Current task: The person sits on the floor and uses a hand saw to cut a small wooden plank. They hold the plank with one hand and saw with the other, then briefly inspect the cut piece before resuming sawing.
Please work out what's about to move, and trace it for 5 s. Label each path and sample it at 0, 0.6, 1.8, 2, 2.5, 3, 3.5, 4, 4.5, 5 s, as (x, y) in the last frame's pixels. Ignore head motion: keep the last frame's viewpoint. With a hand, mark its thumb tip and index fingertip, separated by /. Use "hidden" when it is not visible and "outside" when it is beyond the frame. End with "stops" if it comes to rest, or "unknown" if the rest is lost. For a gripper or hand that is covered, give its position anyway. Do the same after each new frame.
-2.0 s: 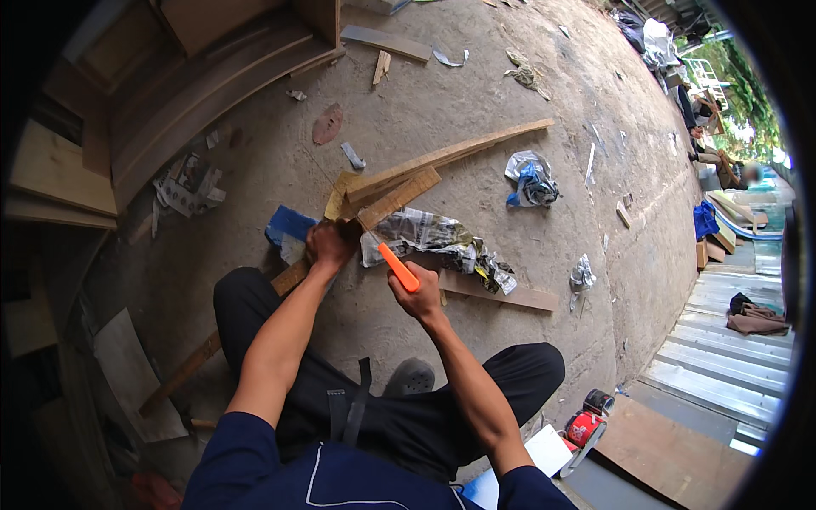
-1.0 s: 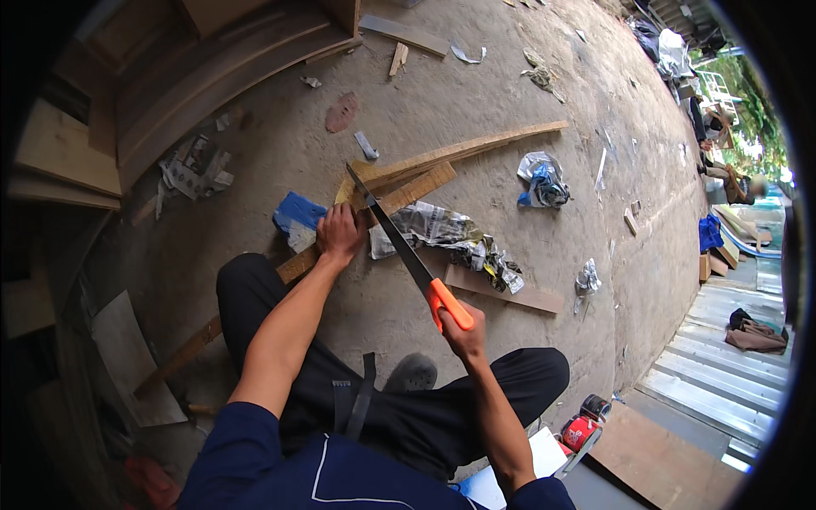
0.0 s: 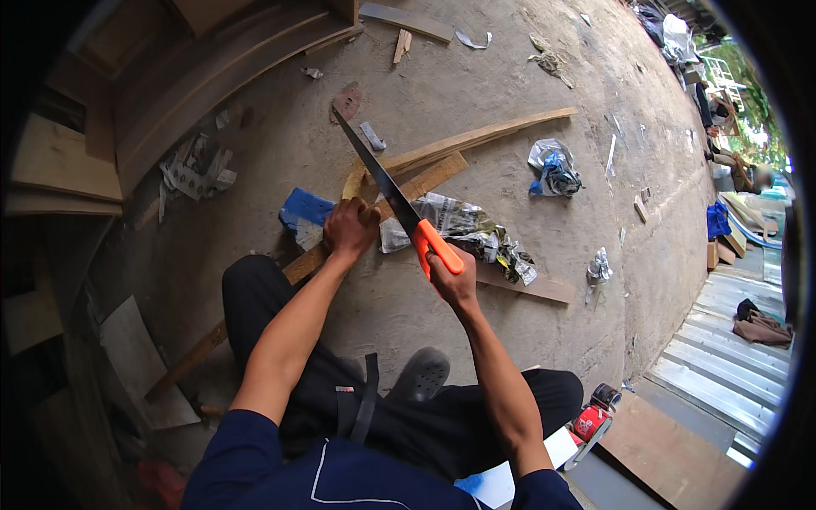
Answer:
hand saw with orange handle: (408, 217) (398, 235) (437, 280) (458, 301) (388, 206) (383, 204) (387, 206) (394, 221) (397, 231) (411, 238)
right hand: (430, 254)/(433, 261) (411, 275)/(418, 273) (459, 326)/(465, 329) (482, 350)/(487, 352) (404, 245)/(414, 248) (403, 243)/(411, 246) (408, 250)/(414, 252) (404, 261)/(414, 263) (407, 270)/(414, 268) (431, 282)/(439, 286)

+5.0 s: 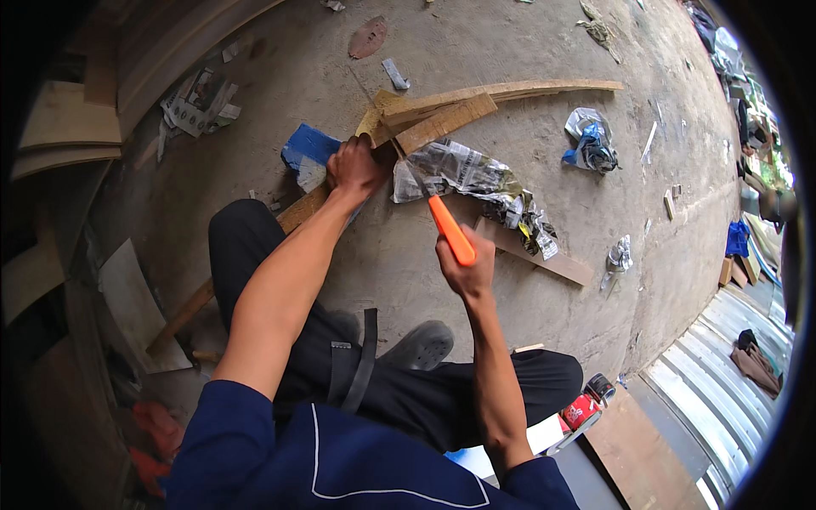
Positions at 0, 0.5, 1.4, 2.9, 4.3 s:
hand saw with orange handle: (426, 190) (436, 218) (441, 230) (435, 214) (418, 203)
left hand: (388, 153)/(369, 149) (389, 173)/(370, 150) (395, 179)/(380, 157) (390, 174)/(375, 156) (387, 171)/(374, 150)
right hand: (442, 242)/(451, 248) (452, 267)/(463, 274) (448, 283)/(458, 289) (449, 268)/(458, 273) (429, 257)/(437, 259)

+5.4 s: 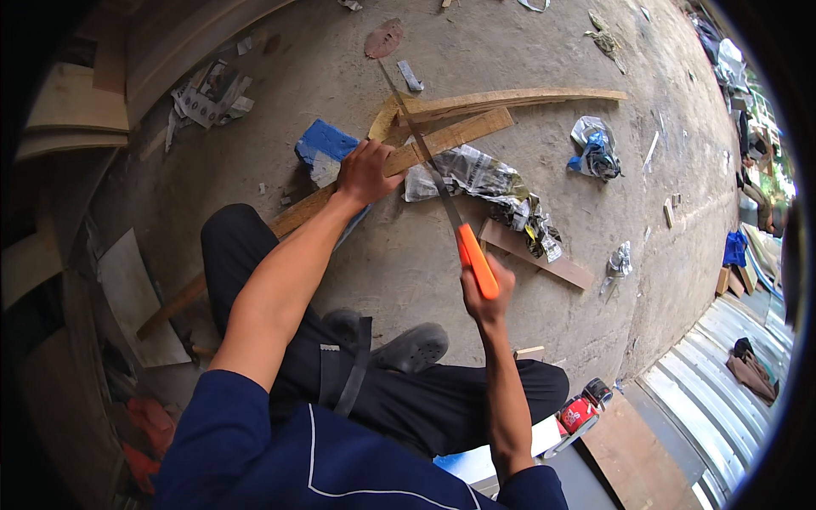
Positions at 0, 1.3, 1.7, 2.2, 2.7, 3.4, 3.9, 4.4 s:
hand saw with orange handle: (451, 212) (439, 203) (446, 217) (437, 181) (451, 222) (441, 184) (445, 209) (429, 159)
right hand: (465, 269)/(470, 274) (449, 245)/(457, 250) (452, 260)/(460, 263) (447, 233)/(454, 239) (464, 271)/(470, 274) (450, 243)/(459, 244) (453, 253)/(460, 256) (441, 216)/(452, 221)

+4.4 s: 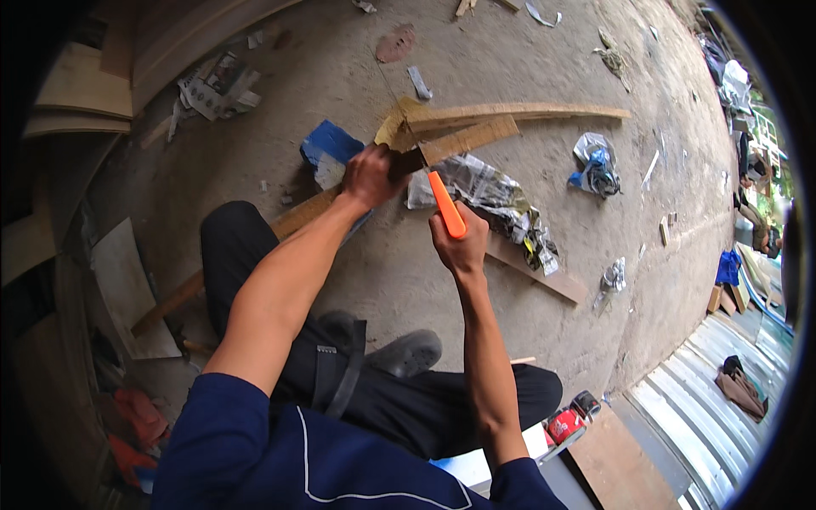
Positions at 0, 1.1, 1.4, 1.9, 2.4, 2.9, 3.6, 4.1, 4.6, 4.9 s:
hand saw with orange handle: (428, 168) (442, 217) (442, 226) (445, 217) (443, 216) (448, 239) (445, 213) stops
long wooden plank: (315, 207) (302, 214) (302, 213) (307, 216) (297, 214) (305, 213) (310, 211) (303, 214) (307, 215) (314, 216)
left hand: (401, 175)/(389, 162) (397, 183)/(378, 158) (392, 184)/(370, 162) (394, 183)/(376, 167) (393, 179)/(381, 158) (395, 192)/(384, 171) (392, 193)/(384, 173) (391, 188)/(383, 168) (398, 190)/(386, 171) (408, 190)/(393, 168)
right hand: (438, 225)/(448, 230) (453, 271)/(463, 276) (451, 282)/(462, 287) (457, 272)/(465, 276) (457, 270)/(461, 274) (457, 294)/(462, 299) (455, 271)/(462, 276) (451, 264)/(460, 270) (453, 269)/(462, 277) (449, 269)/(459, 278)

